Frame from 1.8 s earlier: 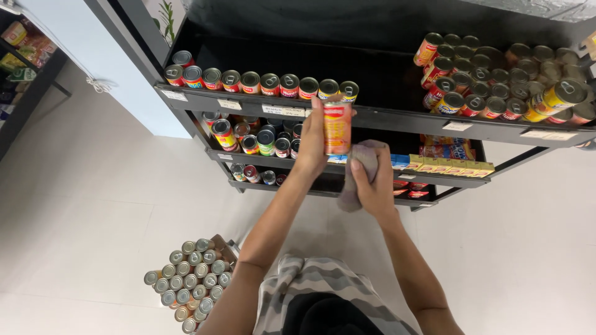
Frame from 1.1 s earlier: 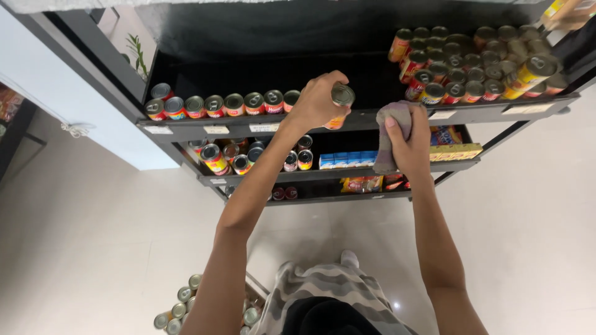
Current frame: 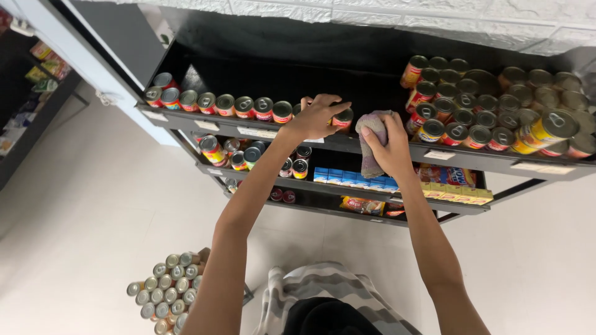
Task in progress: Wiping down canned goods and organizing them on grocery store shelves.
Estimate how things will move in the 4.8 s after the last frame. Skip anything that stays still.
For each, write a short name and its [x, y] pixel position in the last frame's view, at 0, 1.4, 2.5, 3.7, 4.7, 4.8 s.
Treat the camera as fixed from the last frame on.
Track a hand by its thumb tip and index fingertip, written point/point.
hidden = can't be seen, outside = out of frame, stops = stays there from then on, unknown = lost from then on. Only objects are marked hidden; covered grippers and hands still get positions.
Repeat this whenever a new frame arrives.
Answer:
gray-purple cloth: [372, 141] [128, 279] [153, 174] [424, 211] [435, 134] [432, 133]
yellow can: hidden [138, 291] [199, 194] [390, 165] [369, 117] [366, 121]
left hand: [336, 131]/[347, 109] [128, 293]/[111, 299] [160, 188]/[172, 177] [407, 157]/[407, 142] [391, 107]/[379, 89] [386, 115]/[373, 99]
right hand: [364, 129]/[371, 118] [118, 281]/[120, 271] [139, 164]/[152, 152] [425, 200]/[435, 188] [447, 116]/[448, 113] [444, 115]/[444, 112]

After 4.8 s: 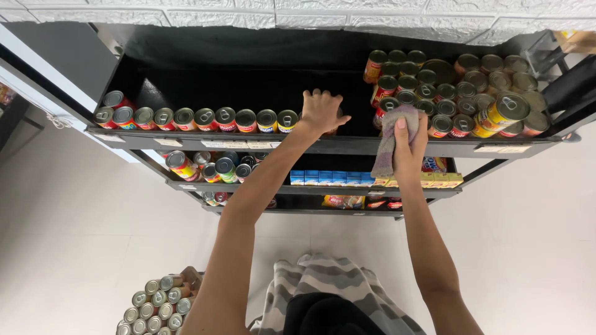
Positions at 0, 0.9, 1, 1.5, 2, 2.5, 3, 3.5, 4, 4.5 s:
gray-purple cloth: [392, 138] [389, 126] [385, 127] [294, 158] [132, 250] [78, 319] [86, 324] [93, 311] [126, 291] [182, 244]
yellow can: [332, 126] [319, 123] stops
yellow can with blue and white logo: hidden hidden hidden hidden hidden hidden hidden hidden outside [114, 284]
left hand: [349, 120]/[335, 104] [338, 104]/[323, 118] [336, 101]/[322, 115] [256, 167]/[256, 165] [81, 297]/[88, 285] outside outside outside outside [120, 288]/[102, 275]
right hand: [402, 120]/[402, 116] [396, 107]/[392, 105] [393, 108]/[389, 105] [288, 144]/[287, 140] [112, 242]/[120, 234] [61, 315]/[72, 309] [72, 320]/[83, 315] [79, 308]/[92, 299] [113, 286]/[126, 278] [173, 233]/[180, 226]

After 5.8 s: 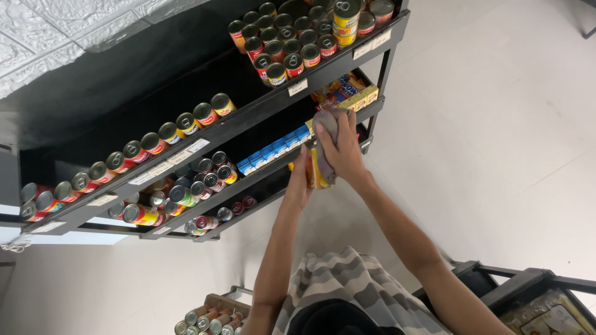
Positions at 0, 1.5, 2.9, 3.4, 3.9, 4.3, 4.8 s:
gray-purple cloth: [325, 141] [286, 152] [283, 127] [280, 85] [289, 64] [286, 67] [304, 65]
yellow can with blue and white logo: [318, 167] [299, 178] [225, 121] [233, 82] [242, 89] stops
left hand: [299, 148]/[314, 145] [314, 185]/[297, 157] [220, 112]/[217, 96] [241, 77]/[224, 64] [253, 97]/[230, 85] [249, 78]/[239, 85] [245, 80]/[238, 88]
right hand: [319, 126]/[327, 115] [278, 149]/[285, 129] [278, 111]/[291, 105] [271, 72]/[283, 63] [279, 52]/[288, 40] [275, 55]/[284, 45] [292, 53]/[301, 44]

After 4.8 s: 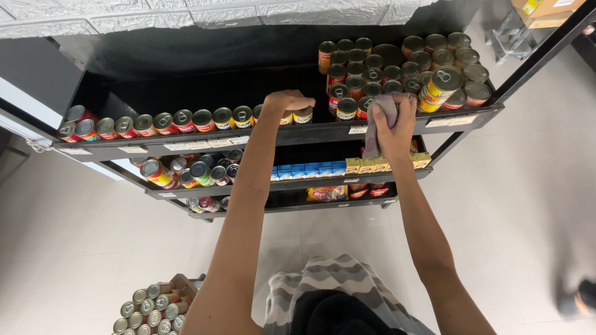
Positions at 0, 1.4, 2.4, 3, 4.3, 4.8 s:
gray-purple cloth: [380, 123] [371, 120] [116, 242] [79, 297] outside outside
red Hunt's can: [337, 96] [321, 111] [323, 116] stops
left hand: [314, 105]/[302, 108] [323, 108]/[320, 89] [89, 284]/[89, 269] outside outside outside
right hand: [375, 107]/[387, 103] [366, 103]/[376, 98] [95, 239]/[101, 222] [61, 302]/[67, 290] outside outside

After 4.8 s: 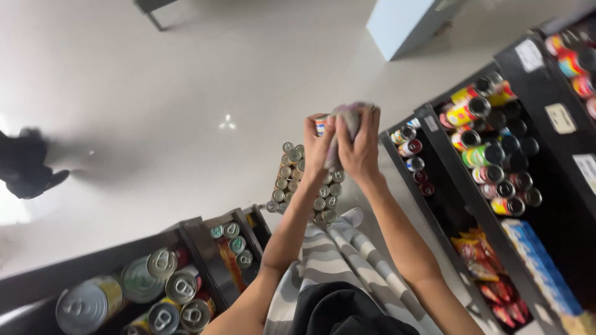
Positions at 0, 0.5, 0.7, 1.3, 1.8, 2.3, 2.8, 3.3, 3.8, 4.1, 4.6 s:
gray-purple cloth: [343, 130] [406, 173] [465, 173] outside outside outside outside outside outside outside outside
orange can with blue lettering: [322, 127] [403, 137] [456, 160] outside outside outside outside outside outside outside outside
left hand: [329, 119]/[328, 117] [397, 121]/[399, 117] [450, 155]/[449, 133] [571, 226]/[586, 180] outside outside outside outside outside outside [591, 66]/outside
right hand: [339, 119]/[352, 108] [408, 158]/[421, 150] [477, 156]/[480, 150] outside outside outside outside outside outside outside outside

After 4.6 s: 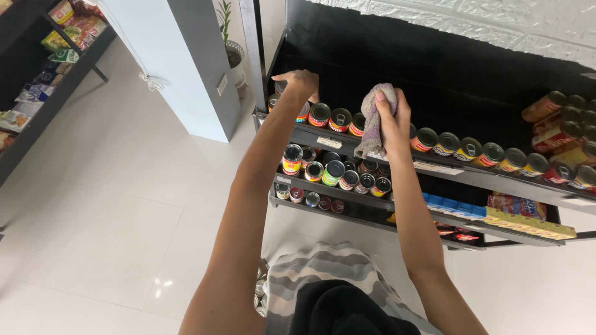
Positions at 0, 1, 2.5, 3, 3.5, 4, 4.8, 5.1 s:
gray-purple cloth: [374, 118] [267, 277] [221, 325] [286, 307] [336, 285] [400, 248] [418, 198] [393, 159]
orange can with blue lettering: [308, 95] hidden hidden hidden hidden [322, 114] [322, 114] hidden
red can with yellow lettering: hidden hidden [205, 295] [271, 264] [304, 264] [363, 263] [391, 190] [350, 127]
left hand: [313, 103]/[308, 90] [222, 302]/[212, 297] [206, 301]/[212, 281] [256, 265]/[271, 252] [299, 264]/[307, 247] [336, 250]/[352, 228] [399, 187]/[373, 156] [357, 130]/[342, 96]
right hand: [379, 94]/[379, 97] [251, 274]/[253, 262] [210, 320]/[208, 302] [278, 296]/[288, 278] [327, 277]/[334, 254] [396, 239]/[393, 217] [409, 185]/[407, 170] [386, 140]/[386, 126]

